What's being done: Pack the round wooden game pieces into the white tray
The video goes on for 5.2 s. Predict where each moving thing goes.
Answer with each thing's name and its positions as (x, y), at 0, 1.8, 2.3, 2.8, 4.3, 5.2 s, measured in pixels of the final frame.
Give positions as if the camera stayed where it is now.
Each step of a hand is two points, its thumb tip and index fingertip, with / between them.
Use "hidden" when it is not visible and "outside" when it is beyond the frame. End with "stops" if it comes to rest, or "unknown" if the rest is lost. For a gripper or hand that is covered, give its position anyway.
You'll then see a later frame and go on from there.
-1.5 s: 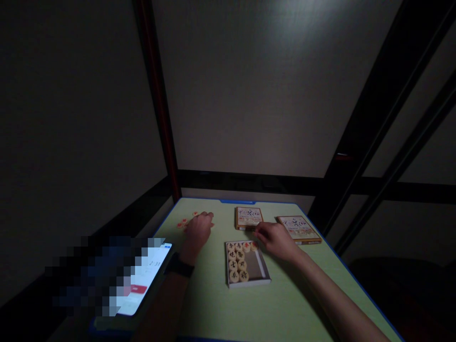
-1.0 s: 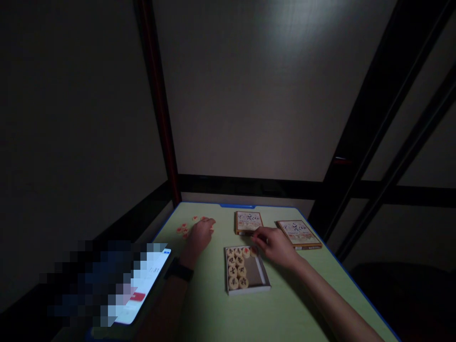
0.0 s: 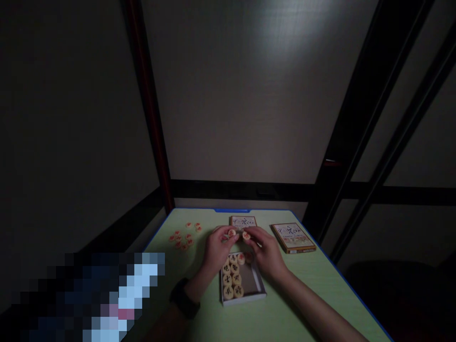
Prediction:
round wooden piece with red character: (246, 236) hidden hidden hidden (246, 270) (243, 267)
left hand: (236, 235)/(234, 229) (205, 240)/(210, 234) unknown
right hand: (248, 238)/(241, 232) (188, 229)/(183, 232) (182, 243)/(177, 248) (181, 239)/(173, 243) (254, 273)/(248, 276) (245, 255)/(240, 256)

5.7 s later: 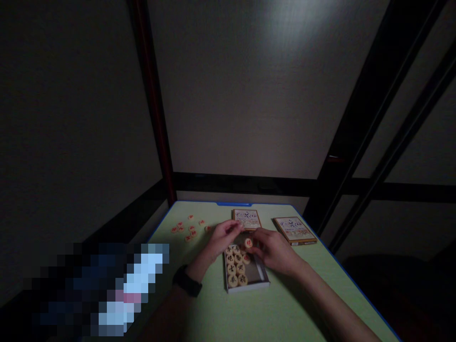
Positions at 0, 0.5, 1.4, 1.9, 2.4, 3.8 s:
round wooden piece with red character: (249, 243) (246, 255) stops
left hand: (245, 226)/(243, 228) (240, 224)/(239, 234) (236, 224)/(238, 234) (193, 217)/(194, 216) (193, 225)/(192, 226) (233, 230)/(234, 232)
right hand: (250, 247)/(247, 244) (254, 260)/(249, 261) (254, 262)/(243, 255) (252, 257)/(245, 252) (253, 242)/(251, 247) (251, 220)/(247, 221)

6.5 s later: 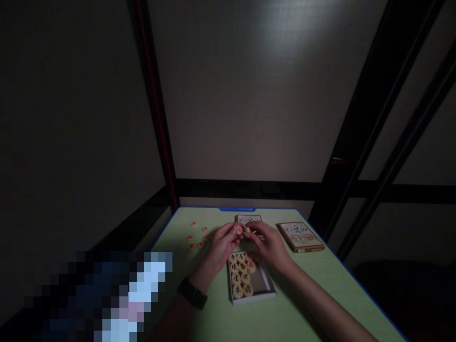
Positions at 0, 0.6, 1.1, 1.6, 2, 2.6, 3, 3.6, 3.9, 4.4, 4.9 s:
round wooden piece with red character: (239, 230) (243, 238) (243, 240) (245, 235) (244, 235) (256, 246) hidden hidden hidden hidden (260, 264)
left hand: (241, 228)/(242, 227) (243, 227)/(244, 234) (245, 230)/(245, 239) (242, 229)/(243, 234) (245, 232)/(246, 232) (241, 225)/(240, 238) (248, 242)/(250, 254) (250, 244)/(251, 257) (249, 245)/(251, 257) (250, 243)/(252, 255) (213, 233)/(215, 231)
right hand: (247, 232)/(243, 229) (242, 243)/(242, 237) (241, 245)/(239, 236) (244, 239)/(243, 233) (241, 244)/(242, 231) (255, 249)/(253, 244) (260, 263)/(255, 262) (261, 267)/(254, 263) (263, 266)/(253, 258) (264, 266)/(257, 263) (258, 239)/(264, 246)

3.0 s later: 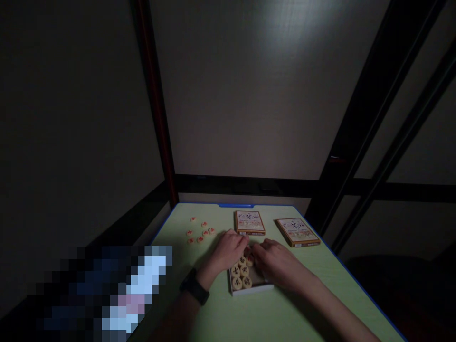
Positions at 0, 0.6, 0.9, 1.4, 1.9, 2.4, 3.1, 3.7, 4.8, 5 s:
round wooden piece with red character: (190, 233) (190, 233) (190, 233) (190, 233) (190, 233) (190, 233) hidden hidden (257, 232) (259, 234)
round wooden piece with red character: (190, 241) (190, 241) (190, 241) (190, 241) (190, 241) (190, 241) (190, 241) hidden (242, 231) (244, 233)
left hand: (247, 237)/(248, 249) (248, 239)/(249, 251) (248, 239)/(249, 251) (248, 238)/(250, 250) (212, 228)/(214, 226) (179, 236)/(189, 230) (184, 232)/(189, 233) (192, 237)/(195, 241) (246, 236)/(244, 229) (252, 238)/(245, 230)
right hand: (258, 257)/(253, 256) (259, 260)/(252, 257) (261, 260)/(251, 253) (262, 259)/(255, 257) (257, 234)/(262, 241) (256, 238)/(258, 244) (255, 240)/(258, 247) (257, 237)/(258, 242) (259, 239)/(257, 227) (257, 239)/(256, 230)

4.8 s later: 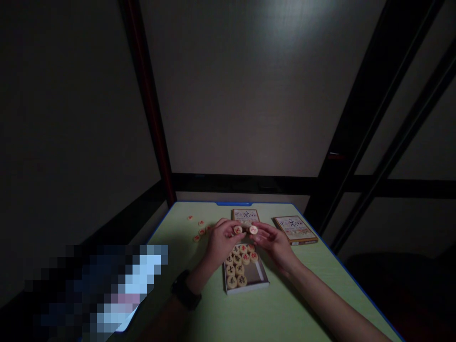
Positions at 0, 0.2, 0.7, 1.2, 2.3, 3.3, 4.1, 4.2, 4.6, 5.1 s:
round wooden piece with red character: (237, 230) (240, 231) (246, 237) (249, 240) (250, 245) (250, 270) stops
left hand: (242, 235)/(240, 227) (248, 236)/(241, 229) (248, 231)/(250, 233) (252, 238)/(251, 242) (243, 236)/(246, 231) (237, 235)/(237, 247) (238, 235)/(237, 247) (238, 235)/(237, 247) (219, 221)/(222, 226) (198, 242)/(197, 236)
right hand: (254, 238)/(253, 225) (252, 238)/(252, 228) (255, 235)/(250, 238) (250, 244)/(244, 237) (252, 250)/(246, 244) (258, 273)/(247, 272) (256, 271)/(249, 275) (256, 271)/(249, 275) (255, 270)/(250, 275) (256, 269)/(251, 270)

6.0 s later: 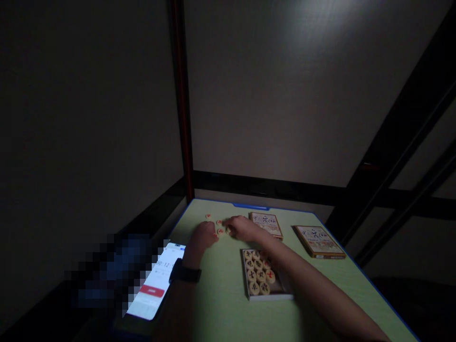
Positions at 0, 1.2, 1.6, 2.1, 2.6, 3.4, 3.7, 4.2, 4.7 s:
round wooden piece with red character: (229, 231) (241, 227) hidden hidden hidden (279, 276) hidden hidden hidden
round wooden piece with red character: (219, 224) (219, 224) (219, 224) (219, 224) (219, 224) (219, 224) (219, 224) (221, 218) (222, 211)
round wooden piece with red character: (208, 217) (208, 217) (208, 217) (208, 217) (208, 217) (208, 217) (208, 217) (206, 208) (227, 207)
left hand: (213, 237)/(215, 236) (222, 218)/(225, 221) (262, 239)/(262, 248) (264, 243)/(263, 254) (264, 244)/(265, 255) (221, 225)/(219, 225) (203, 225)/(208, 221) (198, 220)/(205, 217) (220, 210)/(226, 208)
right hand: (233, 231)/(226, 230) (248, 231)/(240, 225) (285, 277)/(277, 273) (280, 276)/(269, 269) (279, 272)/(267, 268) (261, 239)/(256, 241) (221, 224)/(218, 221) (207, 216)/(207, 216) (223, 213)/(221, 208)

